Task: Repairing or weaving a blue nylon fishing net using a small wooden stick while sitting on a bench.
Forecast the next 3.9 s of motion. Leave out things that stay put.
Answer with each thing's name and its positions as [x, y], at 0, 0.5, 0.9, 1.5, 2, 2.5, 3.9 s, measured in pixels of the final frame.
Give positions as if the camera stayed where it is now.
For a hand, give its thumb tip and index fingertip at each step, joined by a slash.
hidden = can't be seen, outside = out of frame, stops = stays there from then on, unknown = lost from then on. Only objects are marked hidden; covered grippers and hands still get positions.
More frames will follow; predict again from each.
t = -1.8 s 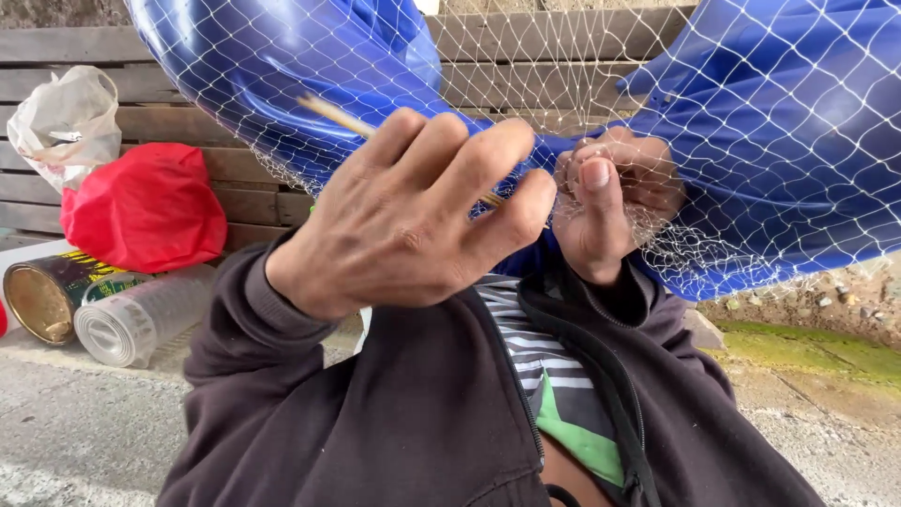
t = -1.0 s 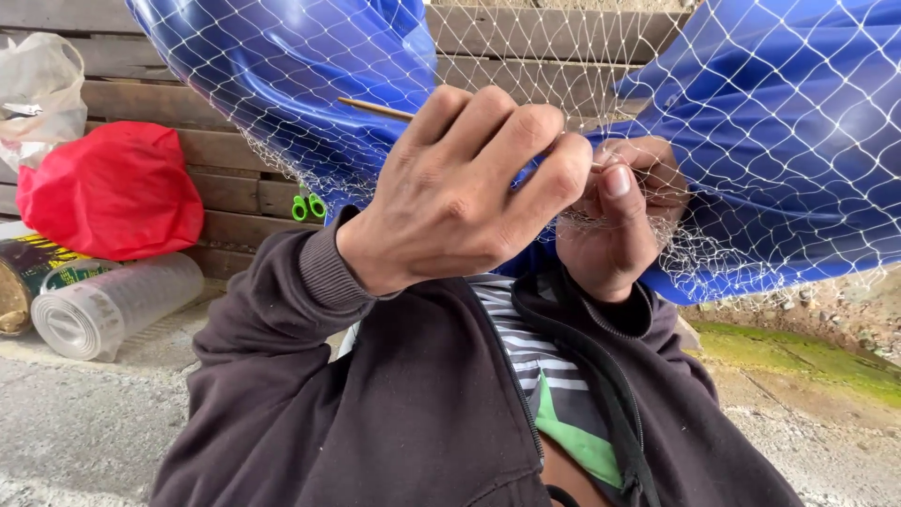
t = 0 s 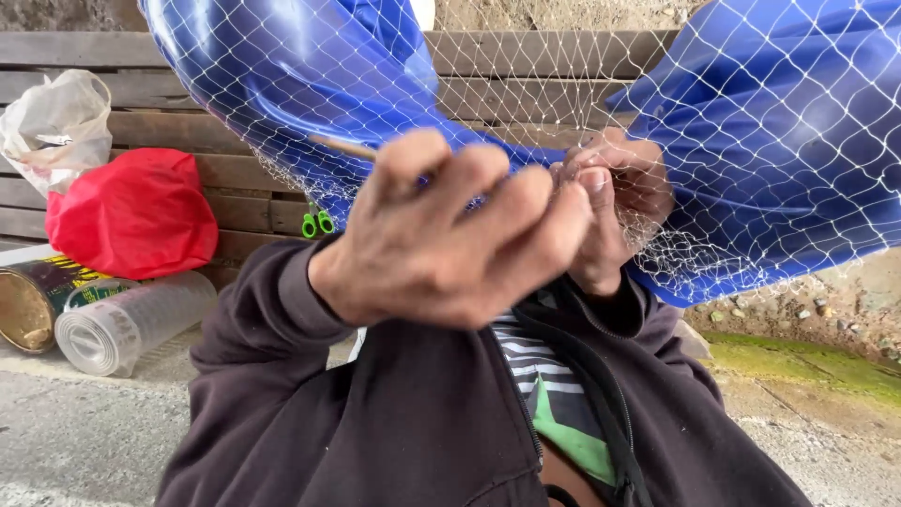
wooden netting needle: [415, 165] [435, 131] [439, 86] [446, 315] [379, 234] [404, 151] [462, 156]
white nylon fishing net: [584, 138] [587, 138] [583, 141] [575, 143] [559, 146] [573, 132] [568, 124]
left hand: [566, 202]/[565, 191] [563, 164]/[553, 171] [552, 130]/[540, 168] [500, 451]/[517, 471] [457, 215]/[439, 226] [477, 149]/[475, 166] [576, 188]/[579, 143]
right hand: [596, 174]/[598, 168] [568, 179]/[590, 174] [553, 203]/[586, 171] [562, 171]/[576, 162] [534, 174]/[541, 181] [571, 170]/[580, 171] [556, 126]/[589, 114]

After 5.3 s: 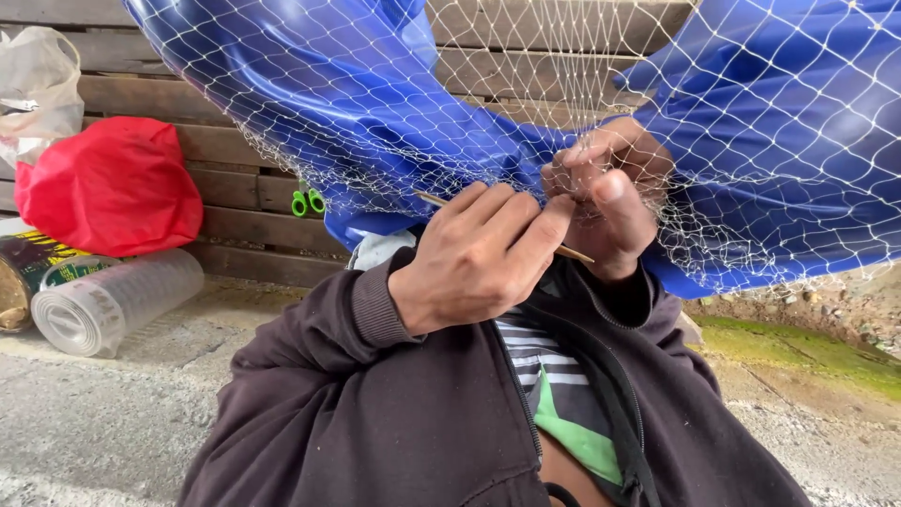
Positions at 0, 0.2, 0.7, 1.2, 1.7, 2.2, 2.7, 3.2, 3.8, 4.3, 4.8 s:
wooden netting needle: [507, 228] [507, 231] [511, 233] [470, 196] [495, 167] [501, 165] [557, 176] [455, 188] [464, 141] [569, 248] [471, 250]
white nylon fishing net: [584, 130] [582, 128] [595, 130] [603, 132] [596, 129] [597, 127] [590, 121] [603, 123] [609, 121] [594, 118] [579, 132]
left hand: [555, 214]/[564, 200] [552, 215]/[563, 211] [555, 217]/[564, 221] [513, 202]/[528, 178] [547, 183]/[549, 166] [550, 189]/[547, 175] [628, 249]/[617, 284] [567, 224]/[574, 212] [572, 164]/[575, 176] [618, 344]/[628, 330] [540, 241]/[547, 231]
right hand: [604, 177]/[584, 159] [587, 165]/[580, 166] [601, 172]/[584, 173] [614, 176]/[607, 179] [607, 179]/[598, 177] [602, 181]/[596, 185] [607, 184]/[594, 192] [611, 160]/[599, 167] [612, 163]/[597, 175] [596, 158]/[589, 175] [574, 180]/[570, 183]

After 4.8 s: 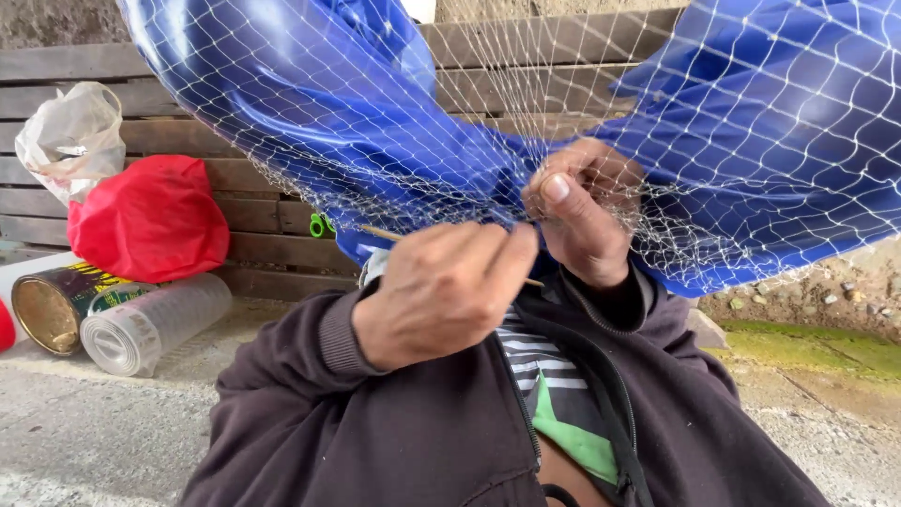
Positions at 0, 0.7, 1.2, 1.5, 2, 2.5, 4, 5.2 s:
wooden netting needle: [450, 255] [474, 261] [468, 263] [470, 256] [433, 257] [461, 189] [402, 226] [514, 261]
left hand: [515, 243]/[523, 233] [522, 265]/[555, 245] [521, 273]/[549, 254] [521, 264]/[541, 245] [503, 239]/[532, 232] [496, 187]/[498, 181] [512, 257]/[522, 242] [555, 356]/[561, 344]
right hand: [547, 183]/[546, 187] [580, 206]/[552, 193] [562, 213]/[555, 193] [560, 203]/[556, 193] [567, 189]/[565, 190] [567, 194]/[566, 186] [553, 187]/[562, 187] [544, 183]/[550, 190]

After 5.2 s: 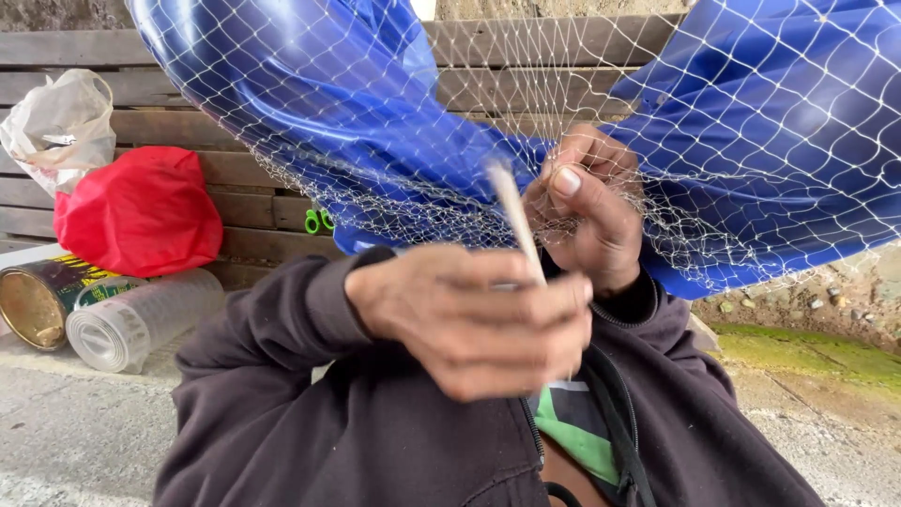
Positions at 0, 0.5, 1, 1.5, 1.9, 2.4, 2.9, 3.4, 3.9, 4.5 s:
wooden netting needle: [528, 249] [427, 258] [456, 257] [455, 253] [439, 229] [410, 184] [459, 152] [462, 154] [508, 324] [433, 288]
white nylon fishing net: [560, 131] [550, 138] [545, 142] [563, 131] [571, 136] [572, 136] [574, 132] [570, 131] [568, 126] [548, 134]
left hand: [569, 344]/[573, 333] [500, 249]/[500, 252] [521, 265]/[533, 255] [522, 271]/[550, 226] [429, 270]/[474, 209] [483, 201]/[476, 160] [510, 147]/[523, 149] [559, 206]/[565, 172] [593, 418]/[591, 409] [497, 289]/[497, 302]
right hand: [556, 173]/[561, 181] [545, 189]/[552, 190] [564, 204]/[557, 195] [542, 191]/[565, 173] [590, 205]/[604, 191] [596, 184]/[607, 178] [598, 183]/[603, 175] [584, 179]/[588, 168] [582, 163]/[594, 156] [552, 195]/[557, 188]

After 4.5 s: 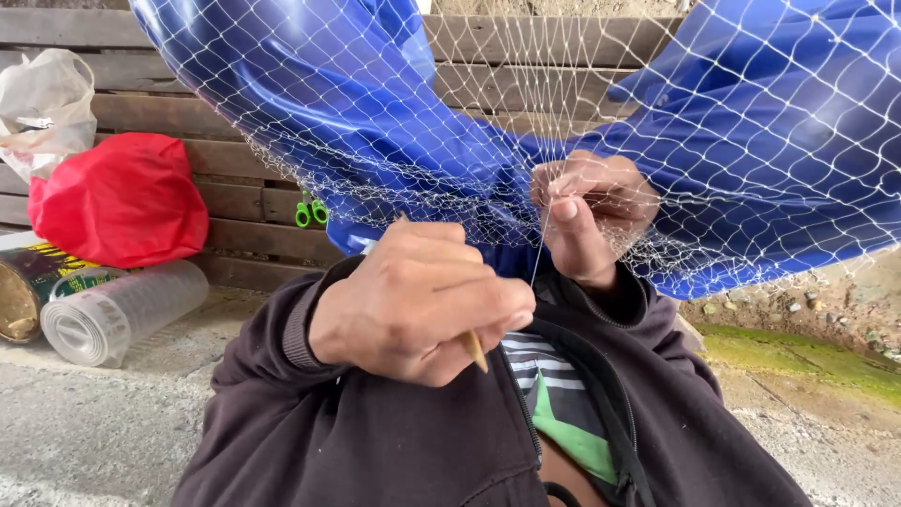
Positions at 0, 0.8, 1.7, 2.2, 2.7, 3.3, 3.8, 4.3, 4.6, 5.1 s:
wooden netting needle: [445, 293] [447, 253] [442, 191] [452, 150] [461, 148] [559, 192] [435, 153] [482, 139] [484, 173] [460, 242]
white nylon fishing net: [560, 138] [572, 141] [583, 138] [580, 135] [583, 133] [572, 127] [574, 124] [581, 128] [574, 129] [566, 136]
left hand: [511, 295]/[509, 308] [479, 263]/[509, 230] [534, 247]/[528, 187] [498, 133]/[520, 146] [513, 133]/[527, 155] [616, 308]/[618, 329] [539, 158]/[517, 162] [533, 148]/[535, 160] [530, 180]/[531, 191] [507, 261]/[497, 276]
right hand: [564, 200]/[567, 193] [583, 217]/[618, 198] [597, 176]/[613, 176] [598, 178]/[599, 179] [592, 183]/[589, 179] [572, 161]/[569, 168] [569, 160]/[576, 156] [576, 171]/[575, 165] [576, 178]/[577, 165] [571, 180]/[575, 175]

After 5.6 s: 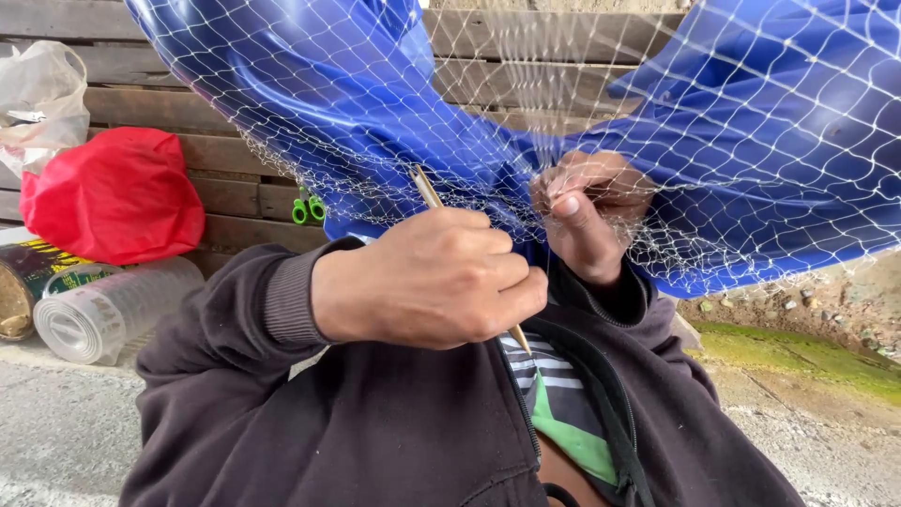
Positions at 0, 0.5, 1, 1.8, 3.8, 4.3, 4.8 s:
wooden netting needle: [472, 261] [469, 256] [489, 164] [498, 119] hidden hidden hidden
white nylon fishing net: [553, 138] [576, 123] [590, 113] [599, 121] [570, 129] [568, 122] [626, 145]
left hand: [526, 276]/[504, 284] [530, 224]/[571, 172] [595, 185]/[590, 175] [595, 175]/[593, 179] outside/[508, 10] outside [327, 166]/[204, 169]
right hand: [565, 193]/[570, 194] [577, 172]/[580, 151] [583, 166]/[590, 155] [575, 183]/[575, 180] [553, 160]/[570, 152] [542, 168]/[552, 160] [530, 171]/[535, 178]

